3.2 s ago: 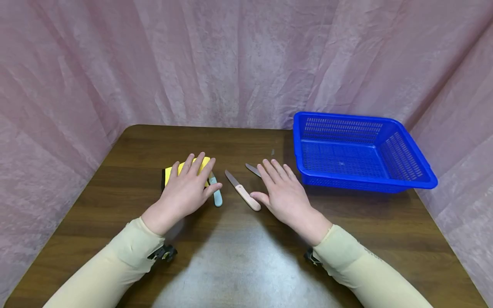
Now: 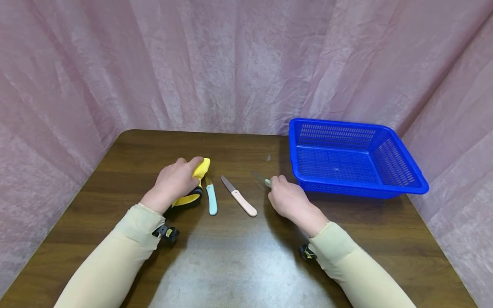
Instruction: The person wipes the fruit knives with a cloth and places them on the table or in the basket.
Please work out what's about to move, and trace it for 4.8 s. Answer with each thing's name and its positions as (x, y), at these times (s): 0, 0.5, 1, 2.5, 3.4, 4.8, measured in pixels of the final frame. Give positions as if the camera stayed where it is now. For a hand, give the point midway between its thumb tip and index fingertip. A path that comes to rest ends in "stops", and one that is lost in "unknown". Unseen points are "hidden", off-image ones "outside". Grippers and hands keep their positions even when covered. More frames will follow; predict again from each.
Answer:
yellow cloth with black trim: (197, 177) (208, 170) (220, 167) (229, 165) (233, 171) (222, 167)
green-handled fruit knife: (267, 181) (266, 177) (267, 175) (258, 172) stops
left hand: (198, 169) (211, 163) (223, 163) (240, 170) (242, 176) (229, 168)
right hand: (272, 190) (270, 183) (270, 179) (261, 181) stops

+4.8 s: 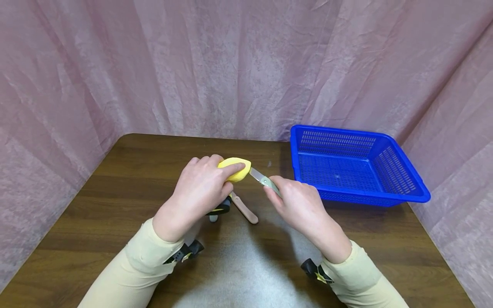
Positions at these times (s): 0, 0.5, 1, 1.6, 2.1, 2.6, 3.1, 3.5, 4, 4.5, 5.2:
yellow cloth with black trim: (230, 174) (225, 171) (220, 169) (231, 173) (239, 178) (243, 181) (242, 182) (240, 180) (235, 177) (231, 174) (224, 170)
left hand: (232, 173) (225, 170) (221, 167) (231, 172) (241, 178) (243, 181) (243, 181) (241, 180) (236, 177) (231, 173) (225, 169)

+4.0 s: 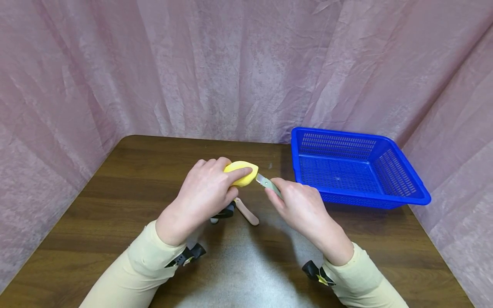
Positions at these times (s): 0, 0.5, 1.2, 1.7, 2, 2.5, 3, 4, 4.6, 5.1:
yellow cloth with black trim: (236, 178) (232, 175) (226, 171) (223, 170) (222, 170) (224, 170) (225, 170) (230, 172) (240, 180) (243, 185)
left hand: (237, 178) (232, 174) (226, 169) (223, 168) (223, 167) (225, 168) (226, 168) (231, 171) (241, 180) (243, 185)

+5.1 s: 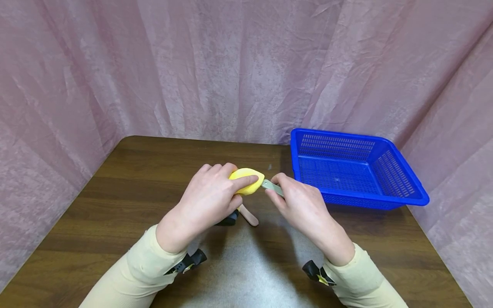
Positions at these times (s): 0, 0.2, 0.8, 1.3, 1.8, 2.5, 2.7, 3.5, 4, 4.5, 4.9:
yellow cloth with black trim: (243, 186) (243, 186) (240, 184) (234, 180) (229, 177) (223, 174) (221, 172) (237, 180) (244, 187) (242, 187) (237, 184)
left hand: (243, 185) (243, 185) (239, 184) (235, 179) (229, 176) (225, 173) (223, 171) (242, 176) (246, 186) (244, 185) (239, 182)

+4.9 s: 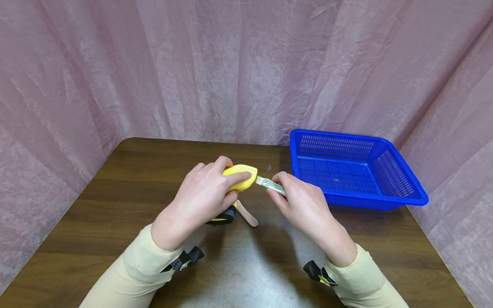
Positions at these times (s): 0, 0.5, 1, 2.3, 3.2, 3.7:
yellow cloth with black trim: (236, 184) (230, 180) (226, 177) (218, 171) stops
green-handled fruit knife: (266, 182) (266, 182) (266, 181) (272, 177) (299, 163) (308, 156)
left hand: (238, 182) (233, 177) (228, 175) (221, 169) stops
right hand: (268, 187) (268, 187) (269, 187) (276, 181) (302, 170) (310, 163)

